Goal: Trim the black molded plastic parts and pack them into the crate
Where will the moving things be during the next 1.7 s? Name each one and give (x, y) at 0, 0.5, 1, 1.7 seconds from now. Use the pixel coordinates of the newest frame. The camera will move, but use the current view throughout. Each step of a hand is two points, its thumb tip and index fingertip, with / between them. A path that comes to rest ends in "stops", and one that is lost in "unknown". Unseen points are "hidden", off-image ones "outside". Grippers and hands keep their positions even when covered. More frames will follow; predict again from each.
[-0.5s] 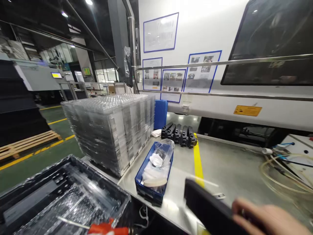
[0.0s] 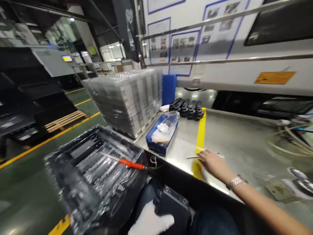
black molded plastic part: (172, 210) (168, 231) (156, 226) (153, 228)
flat metal scraper knife: (202, 156) (196, 181) (186, 229) outside
left hand: (173, 218)/(172, 207) (171, 218)/(169, 205) (147, 199)/(159, 197) (137, 198)/(146, 195)

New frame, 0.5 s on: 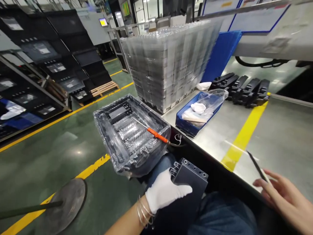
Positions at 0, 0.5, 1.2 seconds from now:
black molded plastic part: (185, 195) (172, 186) (171, 187)
flat metal scraper knife: (228, 169) (207, 203) outside
left hand: (190, 187)/(190, 177) (167, 165)/(179, 168) (159, 161)/(167, 162)

